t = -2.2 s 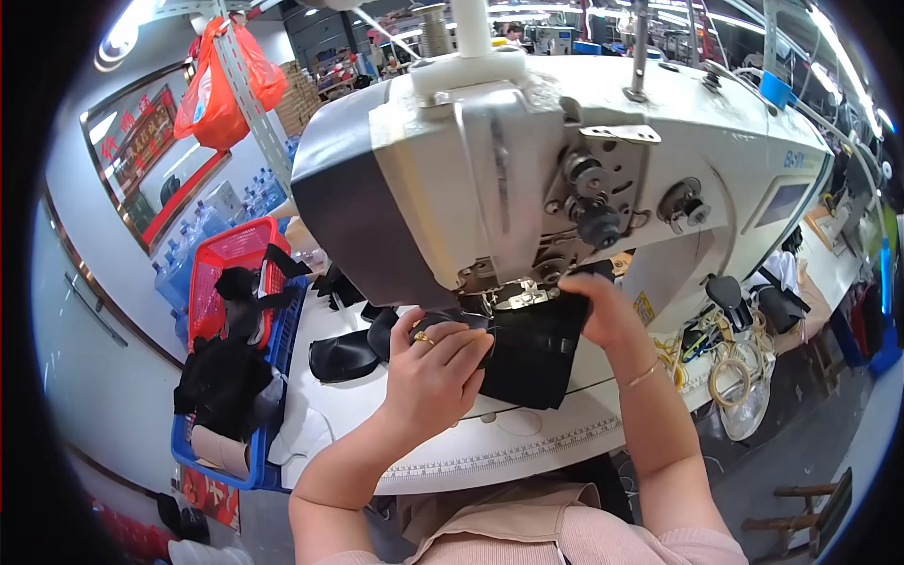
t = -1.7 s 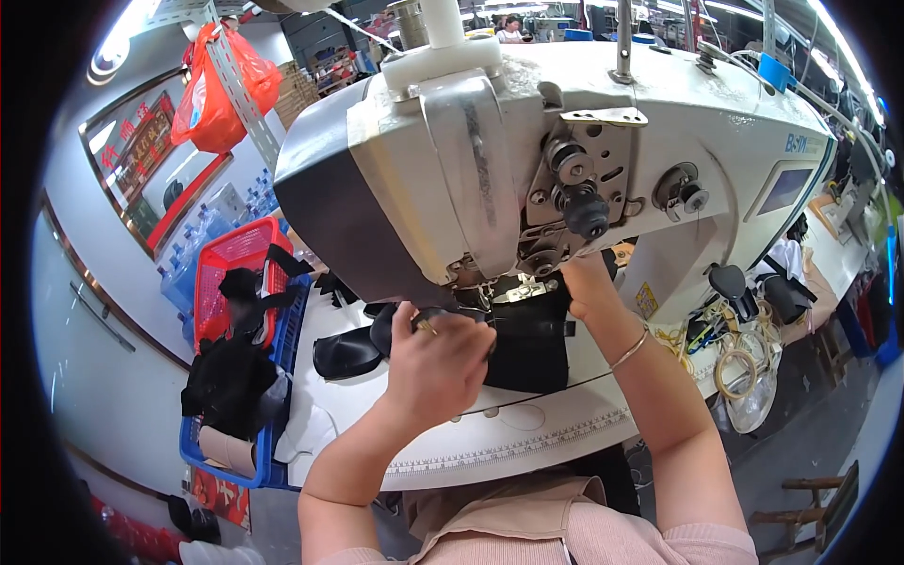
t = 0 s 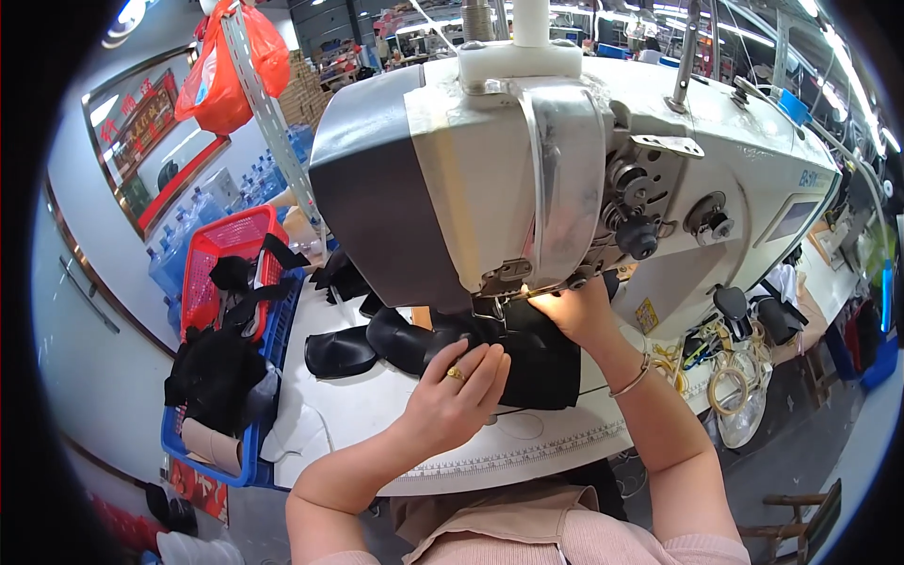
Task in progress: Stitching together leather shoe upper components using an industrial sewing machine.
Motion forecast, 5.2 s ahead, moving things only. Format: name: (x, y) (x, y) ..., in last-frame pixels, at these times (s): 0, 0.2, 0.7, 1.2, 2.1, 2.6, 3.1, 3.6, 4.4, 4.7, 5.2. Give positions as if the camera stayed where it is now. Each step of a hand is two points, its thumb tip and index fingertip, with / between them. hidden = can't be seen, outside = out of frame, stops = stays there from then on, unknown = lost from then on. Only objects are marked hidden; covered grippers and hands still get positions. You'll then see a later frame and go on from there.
black leather shoe upper: (523, 353) (524, 353) (504, 355) (525, 352) (522, 346) (523, 346) (517, 351) (509, 355) (507, 359) stops
left hand: (486, 387)/(501, 360) (486, 385)/(499, 360) (475, 342)/(483, 323) (480, 356)/(491, 337) (485, 374)/(502, 354) (481, 378)/(493, 344) (478, 329)/(486, 331) (484, 325)/(486, 318) (483, 324)/(487, 323) (489, 330)/(488, 321) (495, 341)/(490, 326)
right hand: (525, 291)/(537, 280) (535, 296)/(546, 278) (518, 369)/(521, 329) (568, 337)/(589, 315) (551, 329)/(551, 315) (553, 328)/(549, 310) (552, 329)/(549, 313) (546, 327)/(545, 318) (529, 335)/(533, 318) stops

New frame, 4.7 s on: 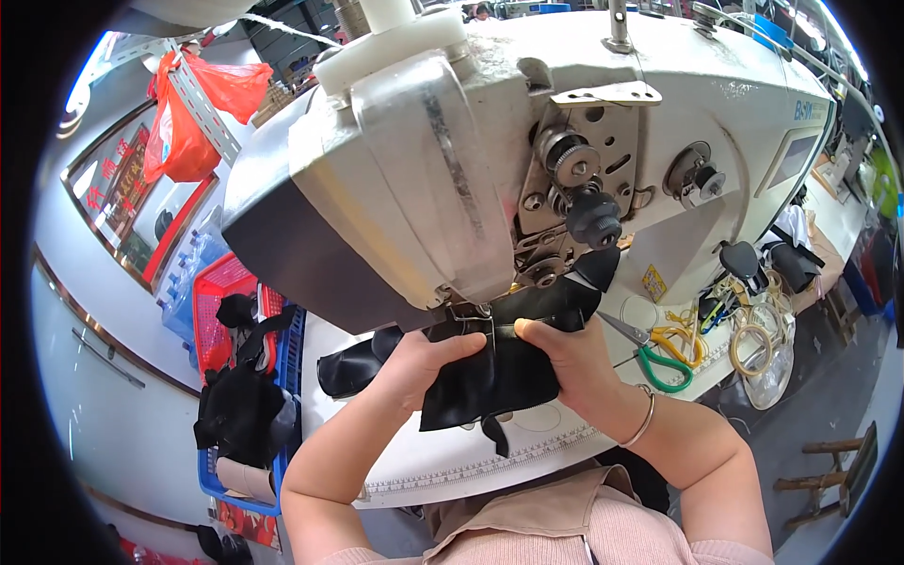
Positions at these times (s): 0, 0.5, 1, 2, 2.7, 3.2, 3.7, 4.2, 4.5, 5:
black leather shoe upper: (506, 360) (506, 362) (523, 358) (522, 359) (524, 354) (524, 351) (523, 348) (501, 353) (519, 331) (515, 332)
left hand: (480, 333)/(480, 322) (489, 343)/(485, 326) (501, 343)/(492, 326) (502, 350)/(480, 317) (497, 333)/(477, 301) (499, 331)/(487, 298) (492, 329)/(487, 312) (418, 337)/(408, 324) (454, 341)/(456, 319) (460, 366)/(467, 355)
right hand: (520, 327)/(526, 309) (527, 328)/(532, 309) (575, 301)/(570, 291) (569, 291)/(570, 273) (567, 277)/(569, 262) (573, 274)/(576, 250) (571, 278)/(574, 253) (567, 314)/(591, 274) (554, 354)/(556, 324) (580, 320)/(568, 273)

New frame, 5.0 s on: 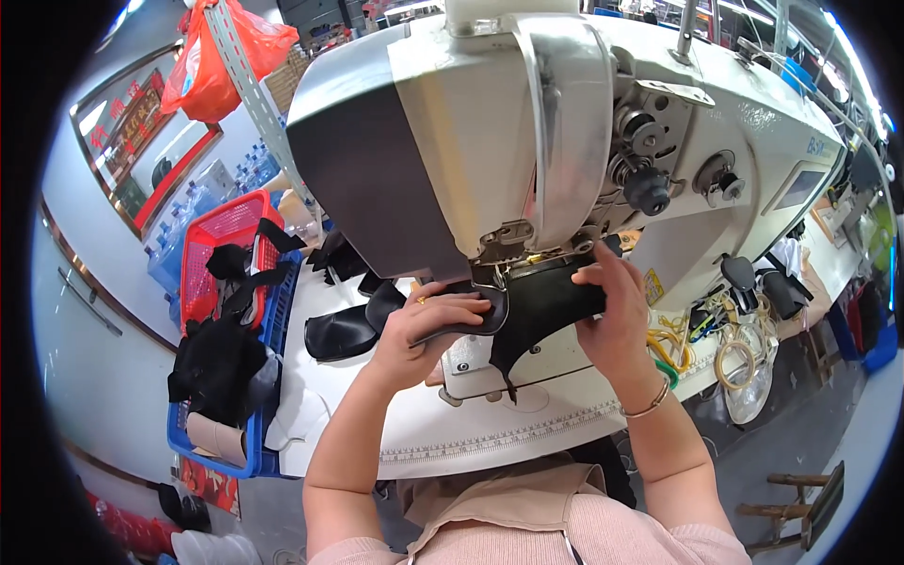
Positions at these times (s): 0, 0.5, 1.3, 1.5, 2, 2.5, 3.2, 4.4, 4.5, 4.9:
black leather shoe upper: (523, 307) (524, 311) (518, 310) (515, 314) (510, 315) (505, 317) (508, 325) (476, 295) (475, 291) (470, 289)
left hand: (464, 334)/(474, 323) (469, 345)/(484, 325) (463, 340)/(481, 323) (463, 338)/(485, 319) (468, 331)/(485, 307) (452, 331)/(483, 316) (478, 332)/(496, 311) (483, 330)/(498, 314) (485, 332)/(498, 316) (483, 324)/(495, 311)
right hand: (586, 304)/(585, 254) (597, 301)/(584, 283) (587, 268)/(583, 263) (584, 252)/(581, 251) (576, 233)/(575, 222) (562, 307)/(552, 306) (532, 346)/(524, 337) (553, 325)/(549, 319) (557, 326)/(550, 323) (565, 303)/(556, 302)

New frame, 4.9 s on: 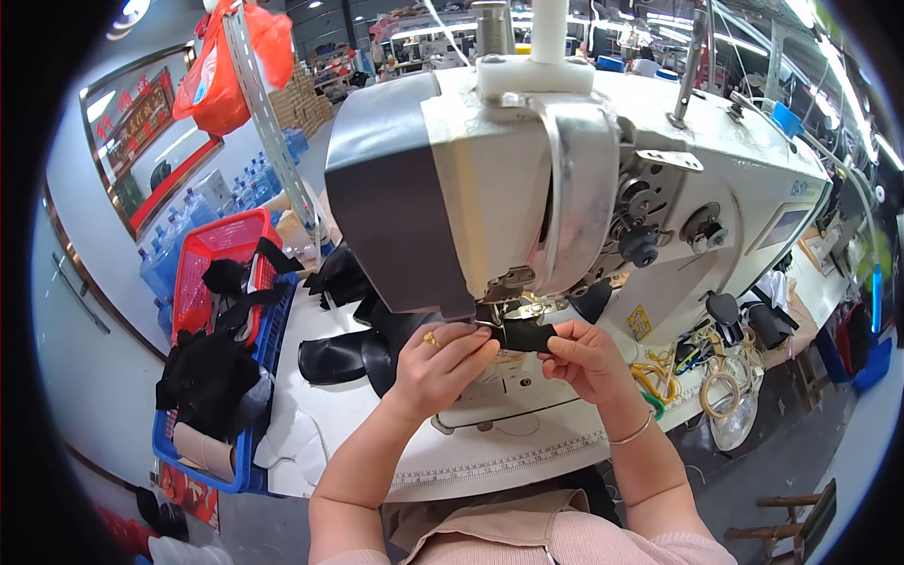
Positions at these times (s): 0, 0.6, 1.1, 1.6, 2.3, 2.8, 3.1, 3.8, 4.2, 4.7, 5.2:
black leather shoe upper: (466, 322) (401, 339) (409, 345) (416, 320) (370, 405) (404, 434) (413, 451) (516, 425) (515, 383) stops
left hand: (478, 356)/(490, 345) (478, 331)/(481, 330) (477, 353)/(490, 326) (409, 312)/(431, 302) (357, 441)/(355, 414) (404, 472)/(405, 446) (391, 451)/(406, 436) (513, 397)/(501, 387) (493, 337)/(487, 318) (497, 340)/(491, 312) (487, 372)/(461, 330)
right hand: (556, 339)/(548, 338) (551, 313)/(548, 302) (551, 319)/(562, 301) (562, 308)/(565, 295) (466, 413)/(447, 400) (476, 424)/(470, 407) (547, 417)/(553, 399) (577, 359)/(587, 351) (547, 310)/(546, 287) (548, 314)/(545, 284) (584, 445)/(594, 432)

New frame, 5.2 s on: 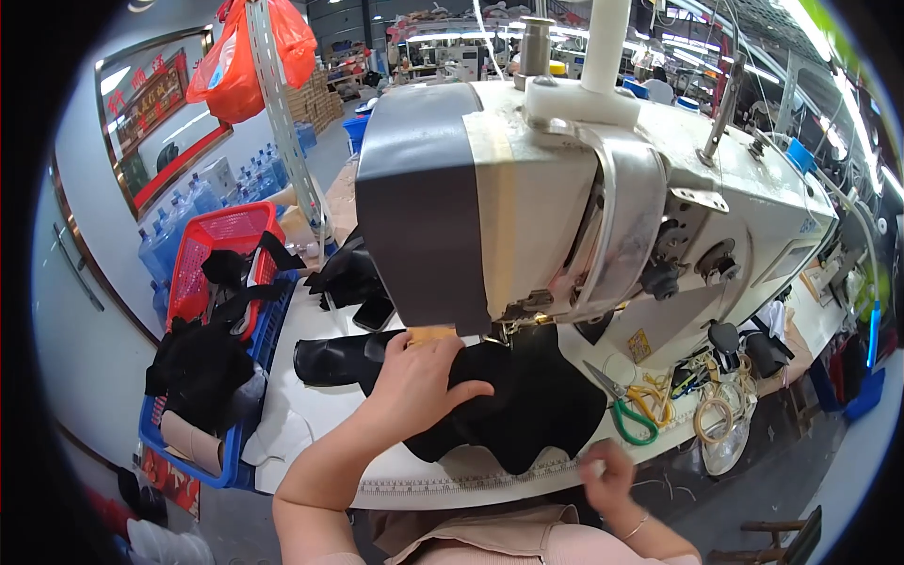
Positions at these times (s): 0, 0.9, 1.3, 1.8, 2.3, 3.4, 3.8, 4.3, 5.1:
black leather shoe upper: (511, 400) (502, 411) (500, 403) (508, 399) (515, 390) (522, 383) (520, 383) (514, 383) (515, 375)
left hand: (483, 387)/(459, 343) (468, 382)/(476, 351) (463, 372)/(472, 334) (466, 359)/(471, 321) (464, 351)/(467, 312) (466, 364)/(461, 325) (472, 363)/(461, 323) (469, 372)/(460, 335) (472, 358)/(459, 324)
right hand: (575, 462)/(585, 450) (582, 440)/(584, 420) (583, 431)/(584, 419) (592, 409)/(591, 399) (602, 369)/(596, 362) (556, 397)/(559, 378) (567, 378)/(568, 358) (564, 377)/(562, 350) (571, 347)/(564, 328)

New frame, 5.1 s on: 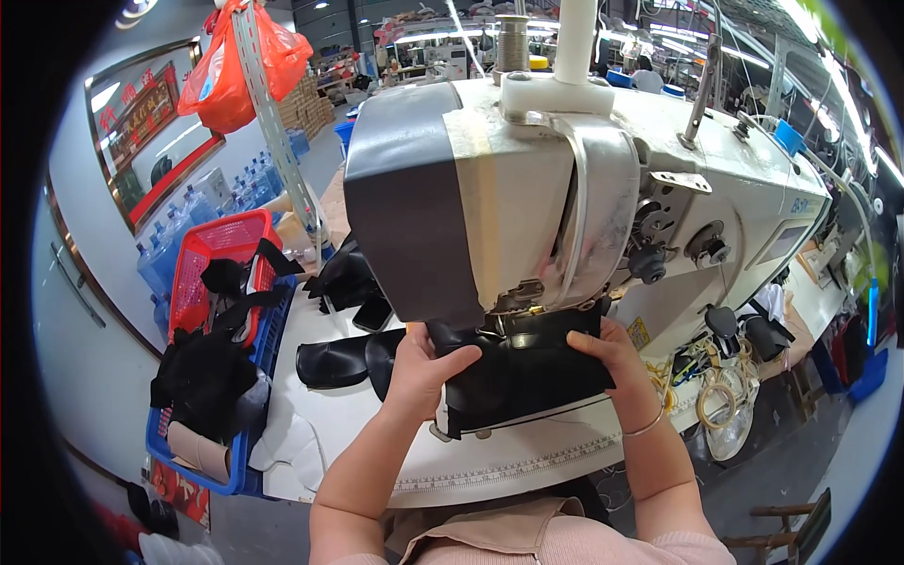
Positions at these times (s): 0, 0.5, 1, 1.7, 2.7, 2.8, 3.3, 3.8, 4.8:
black leather shoe upper: (518, 367) (513, 367) (507, 365) (494, 366) (490, 363) (489, 363) (488, 358) (482, 356) (457, 345)
left hand: (475, 352)/(462, 319) (487, 351)/(481, 326) (483, 342)/(475, 316) (475, 356)/(476, 333) (472, 337)/(466, 318) (472, 336)/(466, 319) (472, 334)/(466, 322) (472, 337)/(466, 322) (459, 356)/(467, 359)
right hand: (572, 338)/(565, 320) (567, 383)/(559, 363) (568, 358)/(563, 352) (533, 383)/(528, 377) (538, 349)/(530, 335) (540, 344)/(529, 330) (547, 325)/(533, 310) (513, 405)/(504, 405) (540, 390)/(535, 400)

